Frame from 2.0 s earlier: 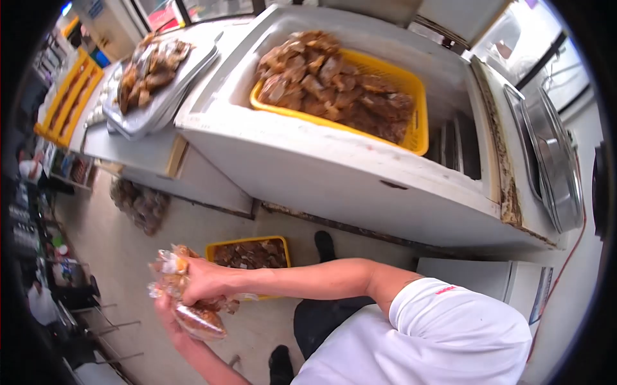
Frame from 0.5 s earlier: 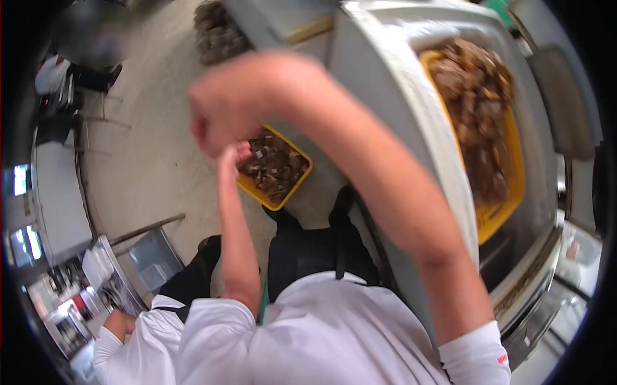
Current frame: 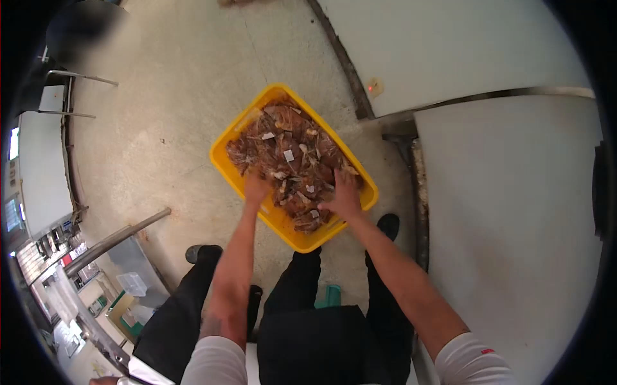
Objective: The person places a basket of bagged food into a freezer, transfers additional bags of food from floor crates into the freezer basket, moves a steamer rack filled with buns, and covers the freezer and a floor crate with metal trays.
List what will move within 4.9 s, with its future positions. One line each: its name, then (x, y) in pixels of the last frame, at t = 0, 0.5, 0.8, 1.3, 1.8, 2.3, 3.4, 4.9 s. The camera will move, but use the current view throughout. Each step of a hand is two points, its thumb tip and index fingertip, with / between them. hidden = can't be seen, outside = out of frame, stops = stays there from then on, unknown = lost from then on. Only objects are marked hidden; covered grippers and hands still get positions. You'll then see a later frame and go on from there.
bunch of bagged meat: hidden hidden (296, 174) (297, 171) (307, 175) (282, 217) hidden hidden
left hand: (273, 175)/(259, 162) (280, 168)/(266, 145) (278, 177)/(264, 155) (294, 182)/(286, 162) (305, 189)/(299, 164) (282, 273)/(271, 227) unknown
right hand: (320, 206)/(337, 167) (304, 193)/(311, 163) (299, 202)/(322, 166) (300, 202)/(310, 170) (310, 197)/(324, 166) (303, 270)/(317, 217) unknown

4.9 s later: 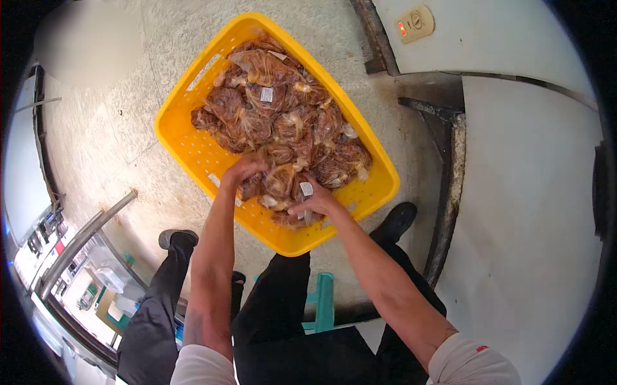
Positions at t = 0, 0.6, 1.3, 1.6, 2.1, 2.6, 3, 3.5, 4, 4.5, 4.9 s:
bunch of bagged meat: (280, 186) (279, 187) (256, 244) outside hidden hidden hidden hidden hidden hidden hidden
left hand: (269, 168)/(263, 163) (277, 180)/(280, 172) (250, 264)/(261, 223) unknown
right hand: (293, 215)/(310, 171) (295, 212)/(313, 169) (288, 298)/(287, 233) unknown

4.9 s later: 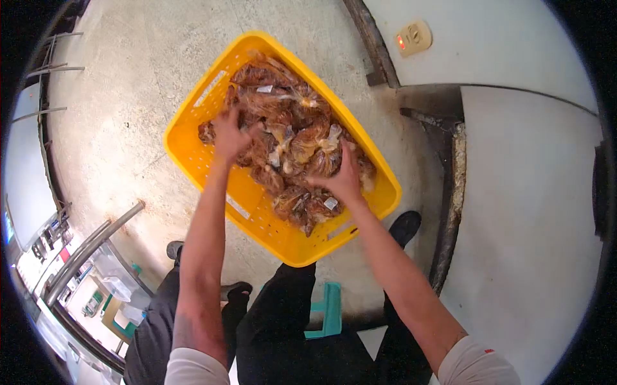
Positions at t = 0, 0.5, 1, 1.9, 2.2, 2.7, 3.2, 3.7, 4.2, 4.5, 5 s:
bunch of bagged meat: hidden (294, 147) (289, 137) (295, 162) (299, 176) (261, 294) hidden hidden hidden hidden hidden
left hand: (262, 127)/(245, 101) (285, 165)/(273, 138) (275, 154)/(267, 120) (290, 169)/(272, 134) (293, 202)/(285, 166) (244, 360)/(239, 282) unknown
right hand: (312, 179)/(343, 140) (299, 187)/(320, 151) (299, 148)/(327, 138) (306, 173)/(324, 148) (313, 200)/(321, 170) (285, 353)/(294, 266) unknown

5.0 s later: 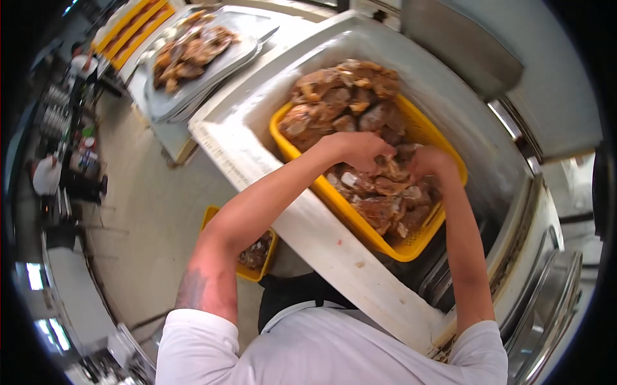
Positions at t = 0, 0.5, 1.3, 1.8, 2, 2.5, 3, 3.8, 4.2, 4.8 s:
bunch of bagged meat: hidden hidden (266, 266) (262, 269) (257, 271) (218, 276) (153, 205) (392, 168) (379, 182) (380, 184)
left hand: (376, 178)/(392, 159) (174, 217)/(177, 212) (244, 248)/(236, 247) (244, 252)/(247, 251) (240, 254)/(244, 253) (211, 251)/(217, 248) (165, 203)/(180, 186) (408, 181)/(422, 157) (373, 208)/(381, 203) (371, 213)/(392, 200)
right hand: (415, 187)/(414, 178) (168, 236)/(166, 233) (254, 257)/(254, 239) (250, 256)/(252, 242) (242, 254)/(243, 244) (208, 261)/(210, 247) (156, 254)/(170, 204) (426, 178)/(435, 155) (427, 212)/(421, 201) (412, 183)/(408, 159)

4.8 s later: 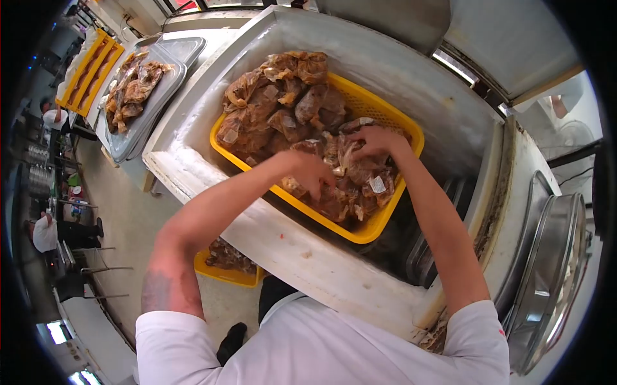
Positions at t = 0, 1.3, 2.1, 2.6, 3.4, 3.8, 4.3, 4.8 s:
large bunch of bagged meat: (125, 94) (125, 94) (125, 94) (125, 94) (126, 100) (124, 96) (212, 77) (275, 134)
left hand: (314, 200)/(338, 183) (247, 151)/(250, 124) (262, 137)/(270, 104) (268, 156)/(274, 141) (117, 113)/(118, 85) (110, 107)/(116, 82) (170, 80)/(181, 32) (193, 151)/(198, 140)
right hand: (355, 160)/(350, 136) (309, 121)/(301, 87) (299, 109)/(288, 83) (351, 121)/(349, 110) (130, 116)/(131, 80) (125, 108)/(134, 77) (192, 95)/(214, 55) (261, 148)/(254, 116)

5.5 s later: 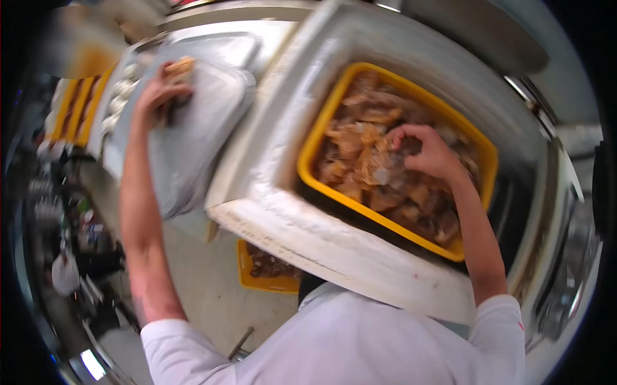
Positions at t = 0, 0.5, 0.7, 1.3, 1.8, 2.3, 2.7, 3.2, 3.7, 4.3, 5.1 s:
small bunch of bagged meat: (174, 89) (227, 77) (446, 129) (443, 162) hidden hidden hidden hidden hidden hidden hidden
left hand: (187, 90)/(173, 64) (216, 98)/(223, 46) (380, 141)/(426, 103) (420, 165)/(439, 147) (411, 174)/(417, 151) (404, 171)/(408, 144) (377, 185)/(403, 161) (408, 181)/(428, 165) (409, 185)/(429, 176) (439, 186)/(447, 176) (554, 251)/(551, 244)
right hand: (409, 158)/(401, 147) (440, 215)/(436, 183) (456, 191)/(456, 170) (465, 197)/(473, 172) (431, 162)/(429, 143) (439, 197)/(443, 173) (421, 213)/(417, 170) (459, 189)/(456, 158) (485, 250)/(493, 222) (494, 292)/(509, 270) (527, 372)/(528, 365)

